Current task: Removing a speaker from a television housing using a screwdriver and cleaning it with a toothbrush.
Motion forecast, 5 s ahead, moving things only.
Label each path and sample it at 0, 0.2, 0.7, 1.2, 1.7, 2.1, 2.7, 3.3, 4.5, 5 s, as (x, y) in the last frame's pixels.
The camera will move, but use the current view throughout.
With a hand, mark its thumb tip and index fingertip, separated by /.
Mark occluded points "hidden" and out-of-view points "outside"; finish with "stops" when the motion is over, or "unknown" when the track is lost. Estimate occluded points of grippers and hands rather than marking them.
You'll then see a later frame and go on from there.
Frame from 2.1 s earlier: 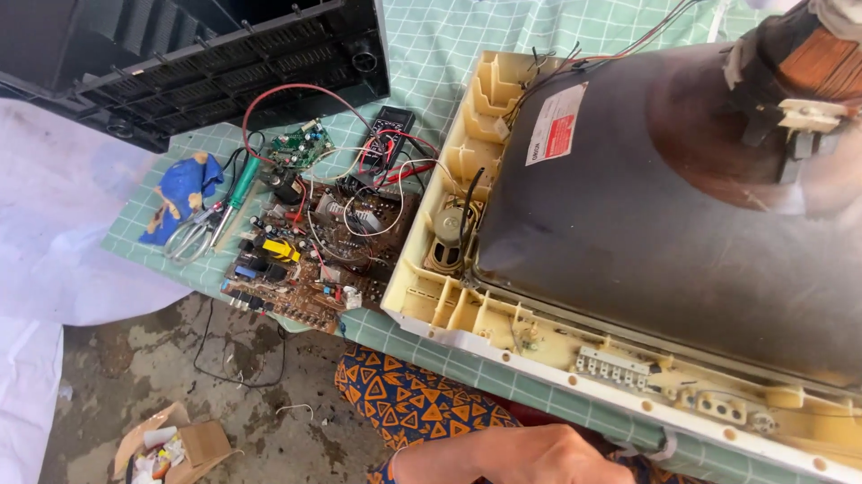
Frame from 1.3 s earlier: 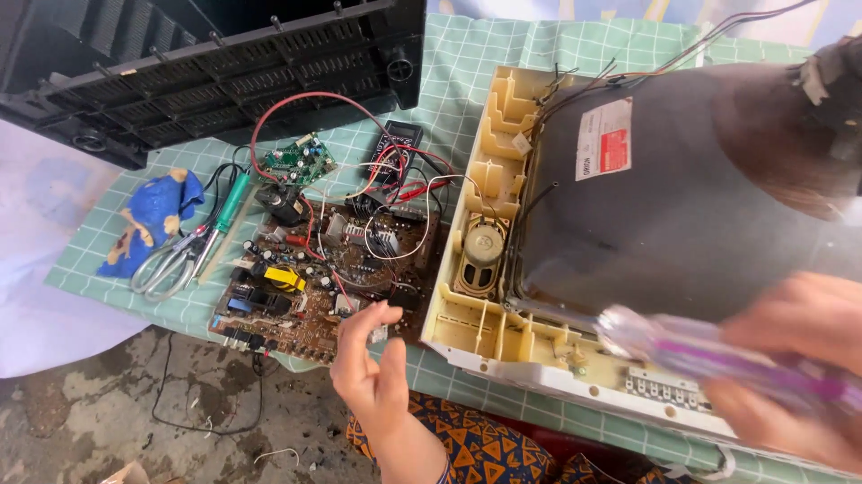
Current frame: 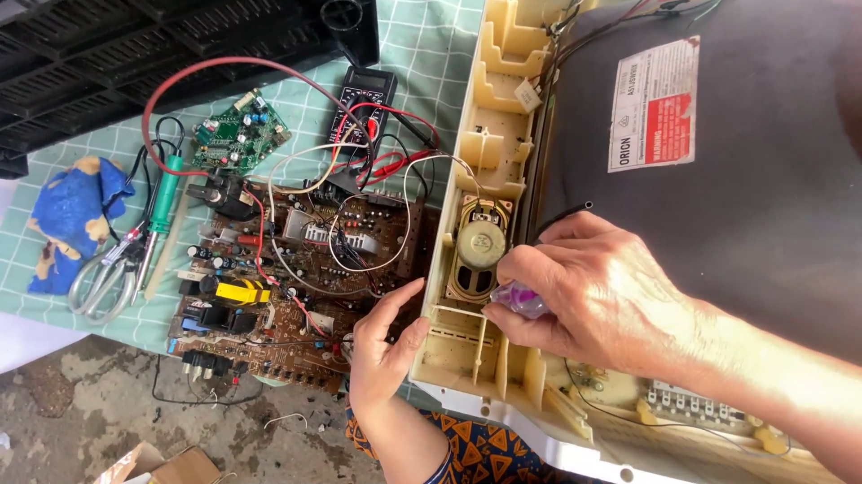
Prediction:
screwdriver with clear purple handle: (520, 298) (520, 298) (526, 284) (530, 281) (532, 278) (534, 275) (535, 285) (535, 287) (519, 298) (509, 316)
left hand: (424, 321)/(420, 281) (423, 321)/(420, 281) (423, 319)/(419, 281) (423, 318)/(421, 281) (423, 318)/(422, 282) (423, 319)/(422, 279) (424, 319)/(423, 279) (424, 318)/(423, 280) (424, 315)/(424, 278) (489, 333)/(469, 280)
right hand: (489, 304)/(515, 279) (487, 304)/(513, 276) (489, 292)/(519, 267) (492, 288)/(520, 265) (493, 290)/(520, 260) (496, 288)/(522, 260) (501, 295)/(523, 268) (502, 298)/(525, 272) (486, 313)/(511, 286) (484, 341)/(510, 319)

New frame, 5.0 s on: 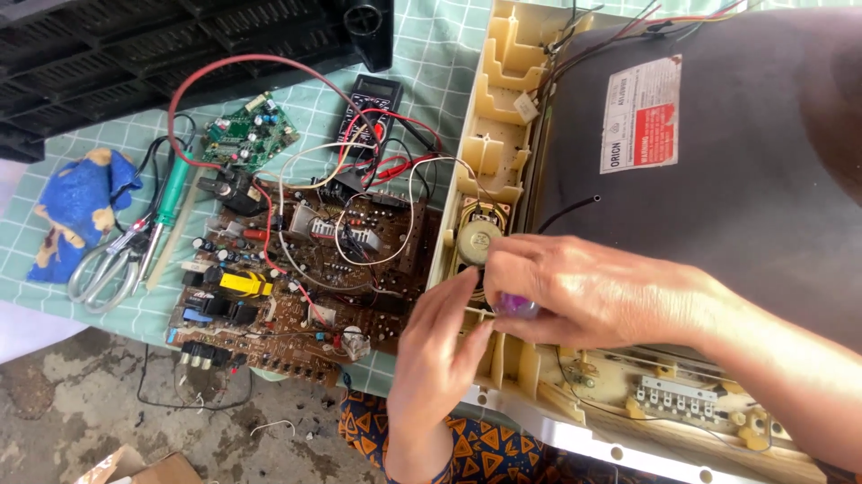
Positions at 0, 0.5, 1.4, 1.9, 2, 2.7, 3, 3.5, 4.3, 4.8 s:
left hand: (491, 325)/(473, 275) (507, 317)/(493, 281) (507, 318)/(497, 279) (496, 316)/(496, 283) (509, 324)/(497, 290) (505, 322)/(494, 294) (506, 319)/(497, 282) (507, 322)/(492, 293) (509, 320)/(499, 288) (507, 326)/(493, 282)
right hand: (490, 327)/(514, 306) (487, 329)/(477, 293) (475, 312)/(520, 298) (474, 321)/(527, 298) (513, 295)/(500, 305) (476, 339)/(523, 294) (524, 299)/(518, 302) (501, 312)/(503, 308) (520, 306)/(511, 312) (485, 334)/(509, 288)

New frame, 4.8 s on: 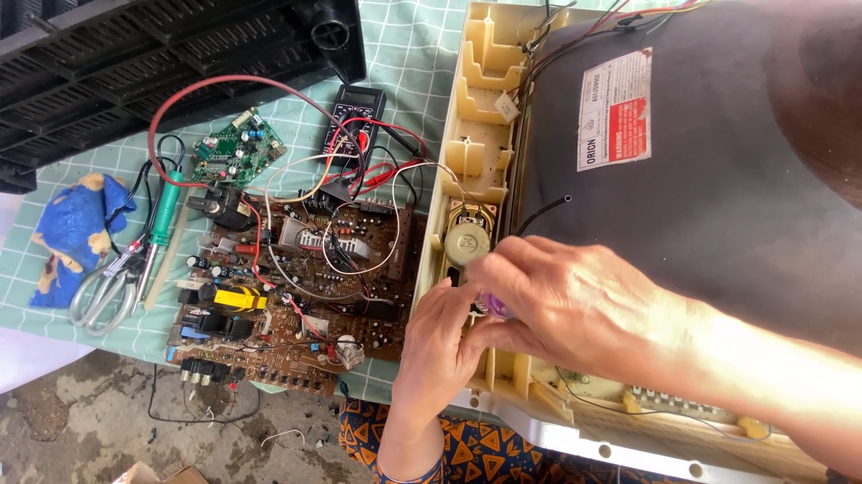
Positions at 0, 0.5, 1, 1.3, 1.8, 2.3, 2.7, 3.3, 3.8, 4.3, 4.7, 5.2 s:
screwdriver with clear purple handle: (496, 305) (491, 306) (494, 312) (495, 313) (498, 315) (493, 310) (490, 311) hidden hidden hidden (489, 322) (493, 314)
left hand: (496, 326)/(481, 283) (495, 320)/(485, 280) (480, 321)/(484, 286) (497, 320)/(486, 282) (500, 333)/(488, 281) (495, 321)/(484, 291) (497, 325)/(485, 280) (494, 321)/(482, 279) (496, 321)/(483, 279) stops
right hand: (470, 337)/(492, 289) (462, 324)/(496, 294) (462, 337)/(499, 298) (478, 315)/(491, 301) (464, 353)/(479, 293) (465, 343)/(475, 292) (464, 340)/(458, 291) (470, 306)/(469, 298) (486, 310)/(467, 307) (485, 330)/(466, 312) (469, 349)/(459, 310) (461, 330)/(469, 301)

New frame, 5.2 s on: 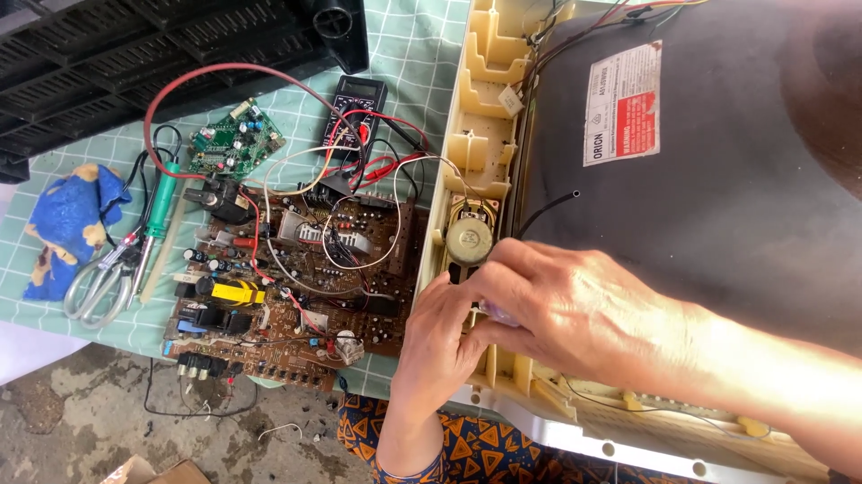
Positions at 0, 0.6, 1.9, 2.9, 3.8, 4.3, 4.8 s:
screwdriver with clear purple handle: (498, 312) hidden (502, 304) (503, 279) stops
left hand: (502, 324)/(486, 284) (497, 320)/(486, 287) (500, 323)/(485, 291) (485, 308)/(475, 259) (489, 310)/(481, 266) stops
right hand: (467, 328)/(475, 298) (517, 319)/(466, 316) (493, 334)/(482, 296) (492, 303)/(479, 277) (492, 300)/(487, 280) stops

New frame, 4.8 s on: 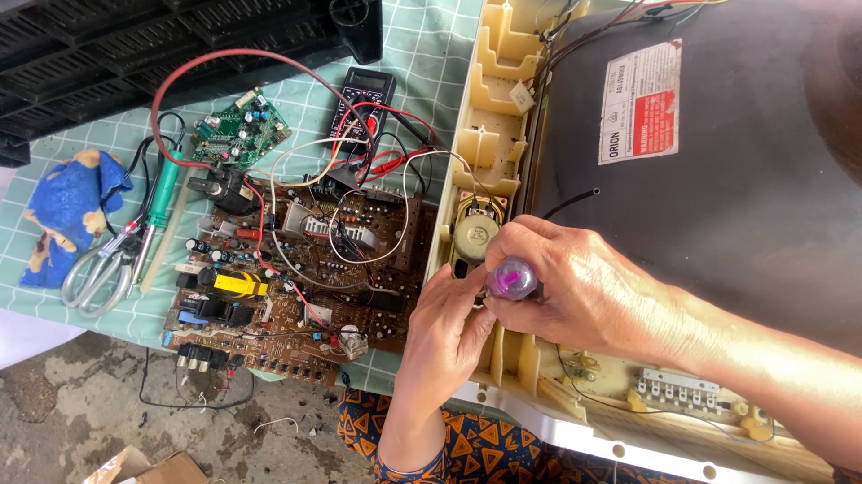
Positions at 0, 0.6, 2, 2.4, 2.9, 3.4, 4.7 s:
screwdriver with clear purple handle: (510, 280) (513, 279) (512, 314) (507, 317) (507, 323) (507, 329) (510, 336)
left hand: (498, 308)/(492, 264) (499, 308)/(492, 266) (499, 310)/(500, 289) (500, 310)/(497, 295) stops
right hand: (503, 299)/(500, 278) (502, 299)/(498, 274) (493, 332)/(488, 299) (486, 333)/(500, 306) (522, 314)/(488, 321) (488, 362)/(478, 315) (509, 319)/(508, 327)

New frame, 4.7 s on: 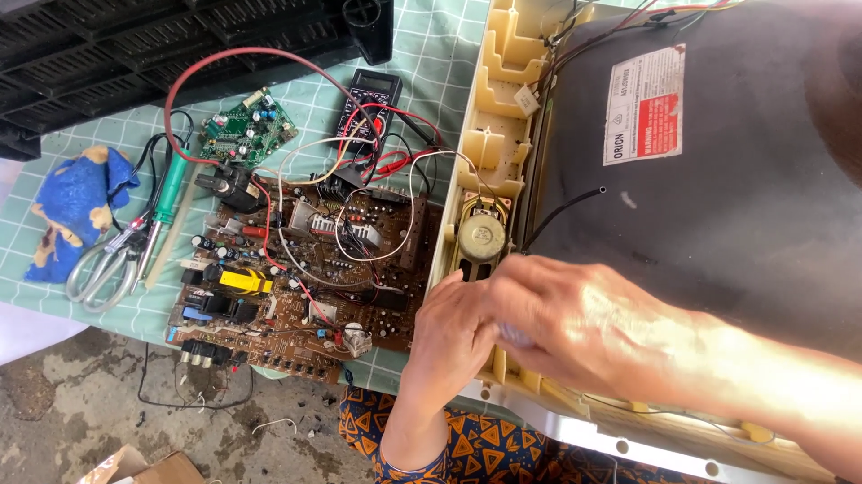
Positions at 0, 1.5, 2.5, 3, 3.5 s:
screwdriver with clear purple handle: (513, 333) (512, 310) (511, 320) (512, 312) (523, 284)
left hand: (495, 313)/(499, 294) (512, 310)/(497, 291) (500, 311)/(498, 287) (504, 306)/(498, 281) (482, 298)/(481, 249)
right hand: (514, 316)/(512, 322) (483, 334)/(489, 288) (512, 322)/(470, 303) (505, 331)/(460, 284) (515, 299)/(484, 259)

